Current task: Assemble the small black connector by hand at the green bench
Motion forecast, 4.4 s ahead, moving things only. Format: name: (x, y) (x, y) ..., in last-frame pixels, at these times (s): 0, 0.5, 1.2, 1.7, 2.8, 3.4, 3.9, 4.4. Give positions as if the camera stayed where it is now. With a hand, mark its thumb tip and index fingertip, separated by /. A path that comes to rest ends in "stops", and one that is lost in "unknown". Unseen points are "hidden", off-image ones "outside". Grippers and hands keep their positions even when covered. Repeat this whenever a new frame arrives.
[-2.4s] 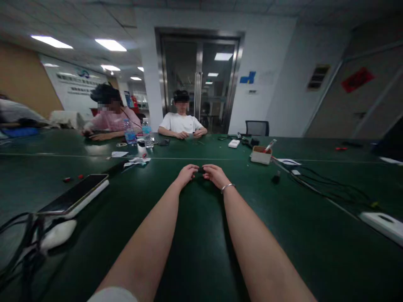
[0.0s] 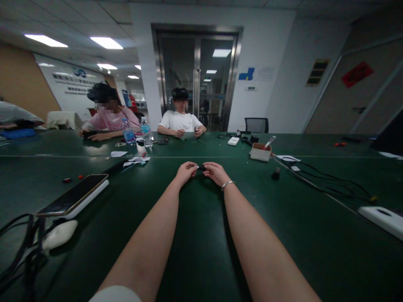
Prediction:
small black connector: (201, 168) (201, 168) (202, 168) (202, 168) (201, 168) (199, 169) (194, 171) (189, 172)
right hand: (204, 166)/(204, 164) (204, 166)/(204, 164) (204, 166)/(204, 164) (205, 166)/(204, 165) (204, 167)/(204, 165) (201, 172)/(202, 166) (206, 170)/(205, 164) (245, 153)/(239, 151)

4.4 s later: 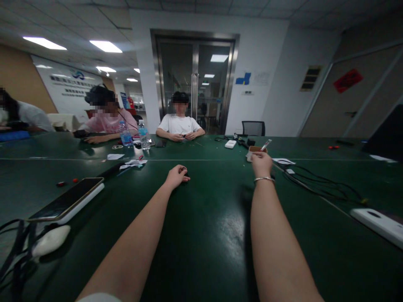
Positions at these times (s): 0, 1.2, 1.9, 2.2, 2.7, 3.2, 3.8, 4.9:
small black connector: (186, 174) (196, 174) stops
left hand: (188, 170)/(186, 169) (193, 172)/(192, 171) (193, 170)/(192, 175) (194, 170)/(192, 171) (194, 170)/(192, 170) (195, 170)/(193, 173) (194, 171)/(192, 167) (193, 169)/(192, 174)
right hand: (241, 156)/(235, 154) (196, 180)/(194, 170) (198, 173)/(197, 169) stops

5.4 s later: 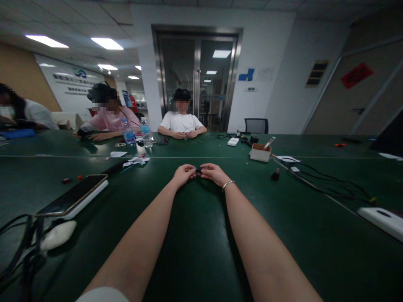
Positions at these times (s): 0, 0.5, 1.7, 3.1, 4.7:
left hand: (197, 170)/(196, 168) (196, 168)/(195, 170) (196, 166)/(193, 172) (196, 165)/(194, 174) (201, 170)/(204, 168)
right hand: (201, 171)/(201, 167) (201, 172)/(201, 167) (198, 177)/(195, 170) (199, 176)/(196, 170) (263, 161)/(276, 158)

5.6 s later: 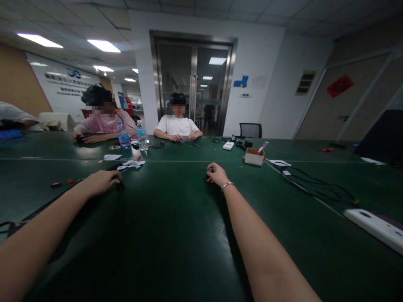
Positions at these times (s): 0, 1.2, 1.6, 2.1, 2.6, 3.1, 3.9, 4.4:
small black connector: (208, 174) (202, 174) (198, 175) stops
left hand: (117, 179)/(120, 180) (199, 171)/(201, 167) (193, 174)/(194, 172) (191, 172)/(192, 173) (191, 169)/(191, 176) (192, 169)/(191, 175) (192, 171)/(192, 170) (192, 171)/(193, 171)
right hand: (208, 173)/(207, 169) (196, 178)/(196, 175) (193, 178)/(194, 174) (198, 177)/(197, 171) (198, 175)/(197, 170) stops

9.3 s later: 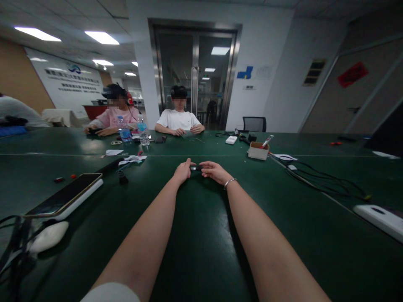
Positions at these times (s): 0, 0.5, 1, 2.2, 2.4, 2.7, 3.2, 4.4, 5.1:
left hand: (191, 159)/(196, 165) (195, 165)/(196, 167) (194, 164)/(196, 168) (194, 164)/(196, 166) (194, 164)/(196, 166) (194, 162)/(195, 168) (196, 168)/(195, 167) stops

